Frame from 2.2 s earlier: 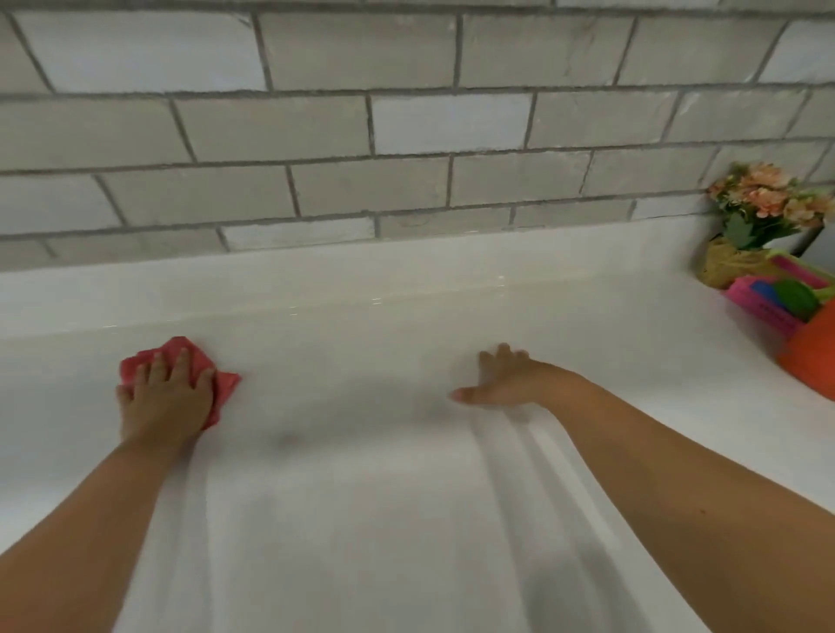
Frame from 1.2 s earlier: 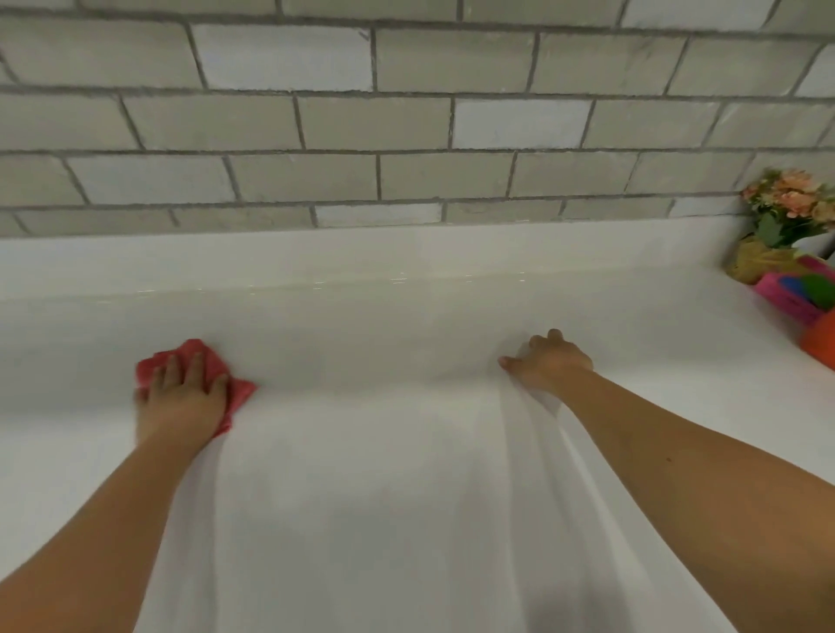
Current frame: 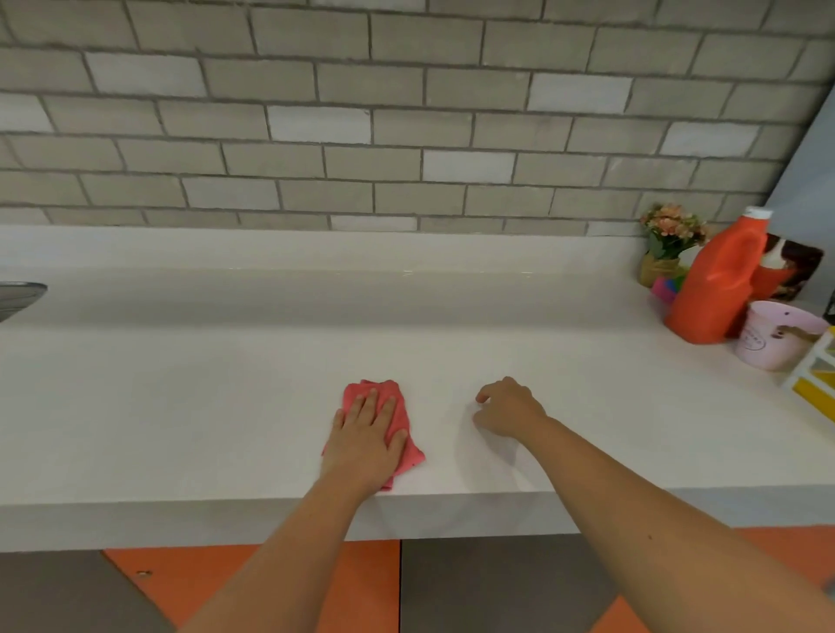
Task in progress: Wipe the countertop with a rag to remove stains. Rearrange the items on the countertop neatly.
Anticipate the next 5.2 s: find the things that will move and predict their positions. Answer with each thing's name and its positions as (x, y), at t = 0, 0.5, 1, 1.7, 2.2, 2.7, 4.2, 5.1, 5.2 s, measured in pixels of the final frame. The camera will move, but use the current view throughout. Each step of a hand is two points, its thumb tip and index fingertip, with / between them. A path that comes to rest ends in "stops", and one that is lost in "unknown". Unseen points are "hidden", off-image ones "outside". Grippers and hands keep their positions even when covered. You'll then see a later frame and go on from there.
red cleaning rag: (376, 428) (381, 435) (372, 410) stops
yellow mini drawer organizer: (817, 375) (817, 375) (817, 375) (817, 375) (817, 375) (817, 375) (680, 353) (374, 297) (353, 293)
left hand: (400, 425)/(389, 389) (405, 414)/(398, 401) (506, 376)/(508, 390) (719, 413)/(716, 424) outside outside (702, 372)/(678, 336) (358, 300)/(343, 279) (338, 294)/(322, 274)
right hand: (481, 412)/(478, 396) (463, 415)/(465, 412) (542, 393)/(544, 398) (753, 427)/(753, 432) outside outside (739, 368)/(736, 346) (390, 296)/(393, 282) (370, 291)/(372, 279)

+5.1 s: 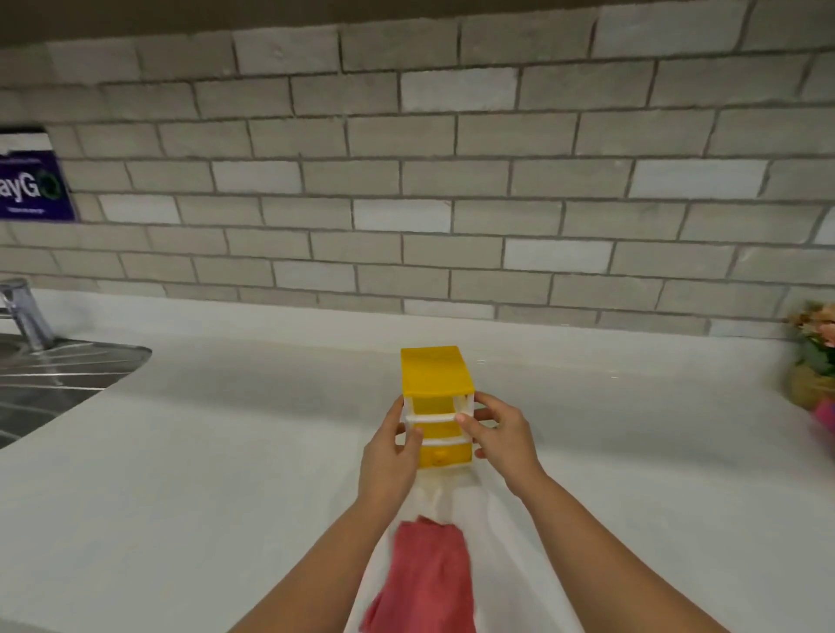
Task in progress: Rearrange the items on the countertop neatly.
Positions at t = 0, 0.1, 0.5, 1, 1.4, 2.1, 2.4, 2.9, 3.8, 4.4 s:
yellow mini drawer organizer: (437, 406) (415, 398) (371, 371) (352, 352) (356, 344) (357, 336) stops
left hand: (417, 420)/(404, 390) (396, 408)/(382, 381) (345, 373)/(338, 355) (323, 354)/(321, 337) (331, 349)/(326, 332) (330, 348)/(321, 335) (340, 349)/(339, 350) (461, 365)/(453, 374) outside outside
right hand: (455, 413)/(460, 393) (433, 403)/(437, 386) (381, 369)/(391, 355) (352, 359)/(365, 342) (347, 354)/(370, 335) (357, 355)/(381, 340) (371, 355)/(370, 360) (486, 380)/(483, 392) outside outside

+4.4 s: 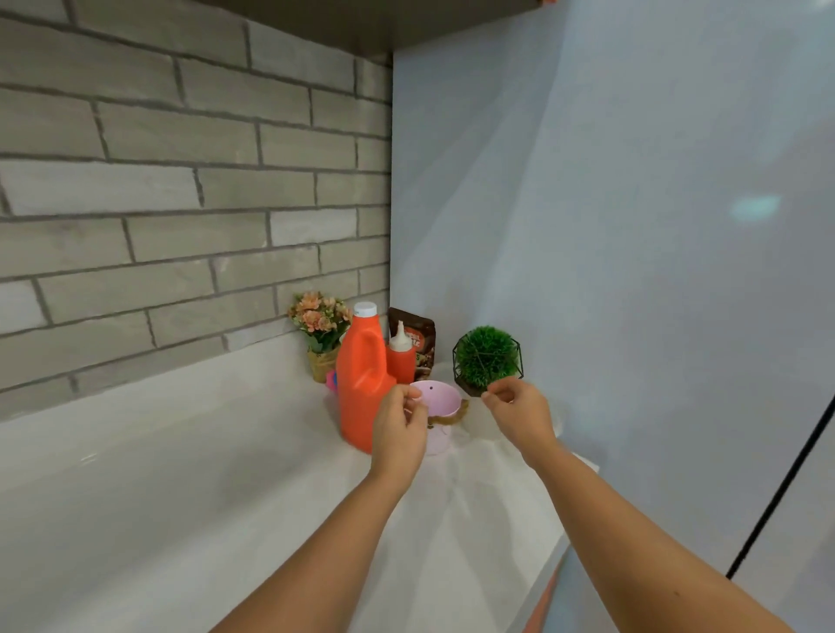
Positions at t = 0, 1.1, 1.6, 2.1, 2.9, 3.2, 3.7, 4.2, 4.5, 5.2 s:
green plant in geometric wire pot: (487, 359) (494, 356) (480, 345) (302, 427) outside hidden hidden hidden hidden hidden
left hand: (420, 401)/(423, 397) (485, 350)/(473, 340) (469, 341)/(452, 332) (269, 433)/(266, 415) outside unknown
right hand: (486, 392)/(487, 389) (502, 351)/(501, 334) (484, 340)/(493, 315) (292, 423)/(326, 370) outside unknown

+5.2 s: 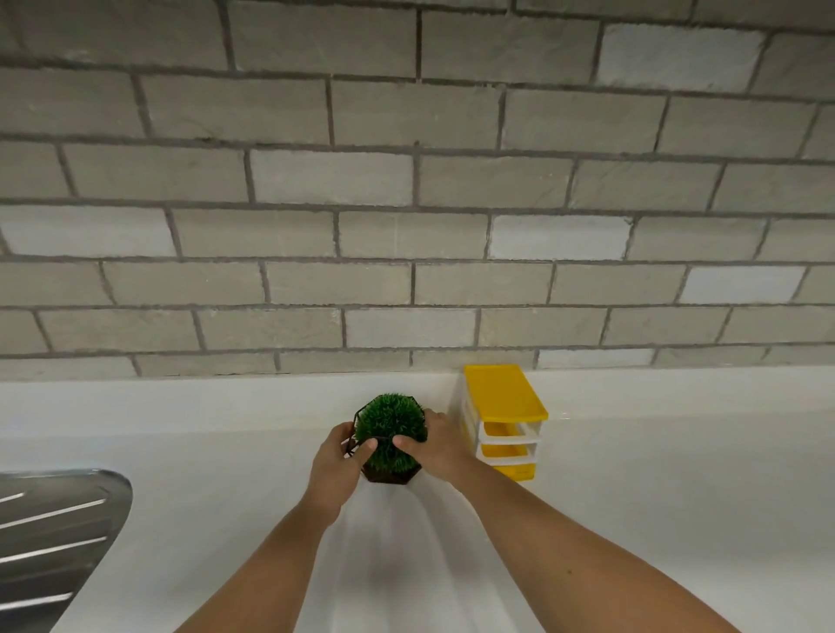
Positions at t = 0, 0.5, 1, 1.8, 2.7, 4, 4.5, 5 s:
left hand: (373, 439)/(363, 424) (374, 415)/(353, 392) (495, 397)/(491, 405) outside outside outside outside outside
right hand: (390, 436)/(416, 415) (414, 406)/(422, 391) (539, 414)/(539, 442) outside outside outside outside outside

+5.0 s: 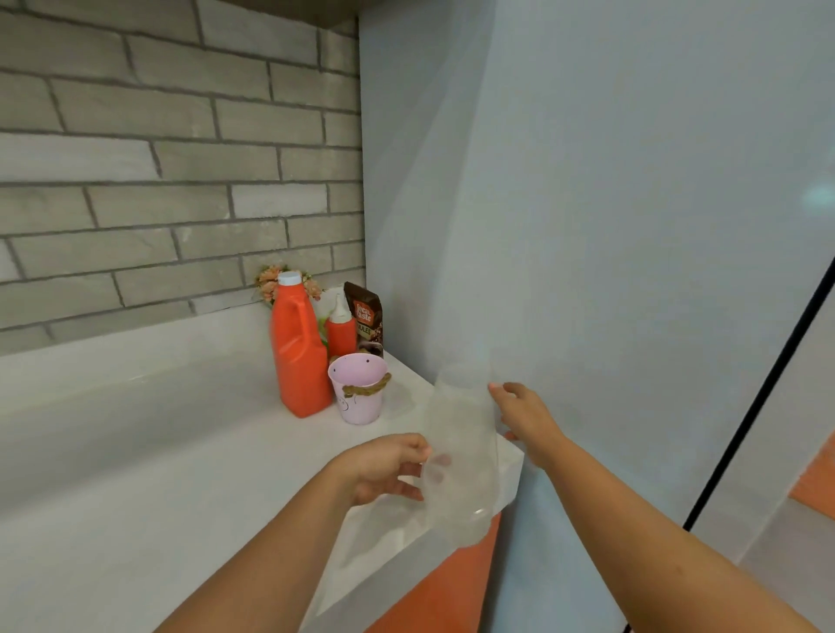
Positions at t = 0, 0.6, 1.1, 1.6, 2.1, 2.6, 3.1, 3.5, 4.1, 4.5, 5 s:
clear three-compartment plastic container: (461, 453) (277, 531) outside outside outside outside outside stops
left hand: (433, 455)/(436, 461) (177, 560)/(187, 569) outside outside outside outside outside outside outside (66, 395)/(65, 391) (193, 372)/(184, 358)
right hand: (492, 382)/(500, 384) (336, 404)/(340, 410) (61, 453)/(47, 481) outside outside outside outside outside outside (164, 395)/(145, 404) (273, 325)/(274, 330)

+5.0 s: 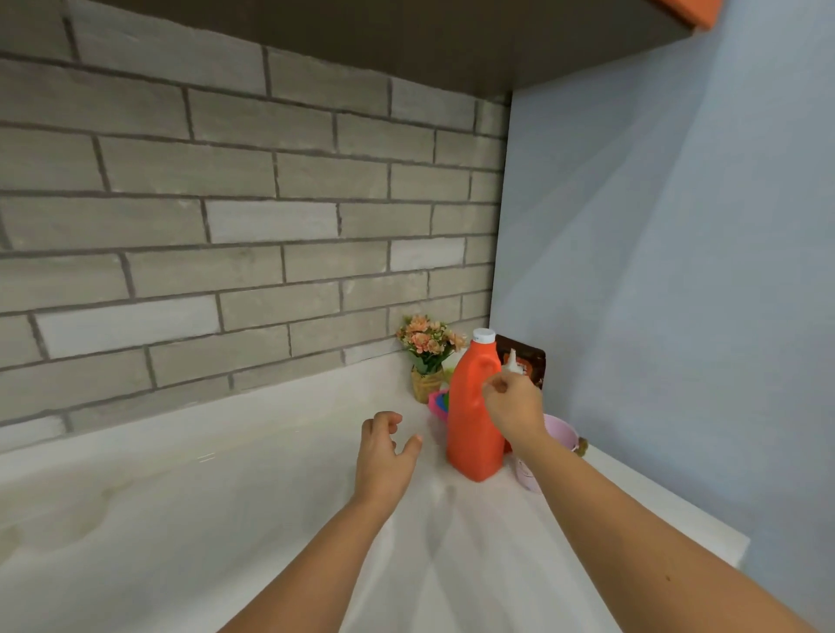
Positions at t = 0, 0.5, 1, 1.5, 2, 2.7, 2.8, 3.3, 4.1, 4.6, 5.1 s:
large orange jug with white cap: (475, 409) (474, 413) (457, 412) (317, 416) (187, 433) (161, 424) stops
red squeeze bottle with white nozzle: (513, 368) (513, 368) (513, 368) (513, 368) (513, 368) (513, 368) (513, 368) (513, 368) (513, 368) (512, 400) (506, 401)
left hand: (417, 433)/(401, 416) (482, 434)/(432, 398) (488, 430)/(439, 390) (343, 433)/(291, 396) (206, 450)/(148, 419) (175, 443)/(115, 416) (180, 437)/(112, 411) (208, 407)/(178, 396) (428, 393)/(416, 383) (501, 388)/(488, 380) (500, 391)/(483, 377)
right hand: (492, 386)/(486, 390) (484, 361)/(496, 378) (448, 357)/(469, 368) (309, 365)/(329, 377) (168, 383)/(187, 391) (148, 385)/(154, 393) (147, 384)/(150, 386) (217, 349)/(216, 345) (479, 349)/(483, 332) (504, 389)/(503, 364) (492, 385)/(488, 363)

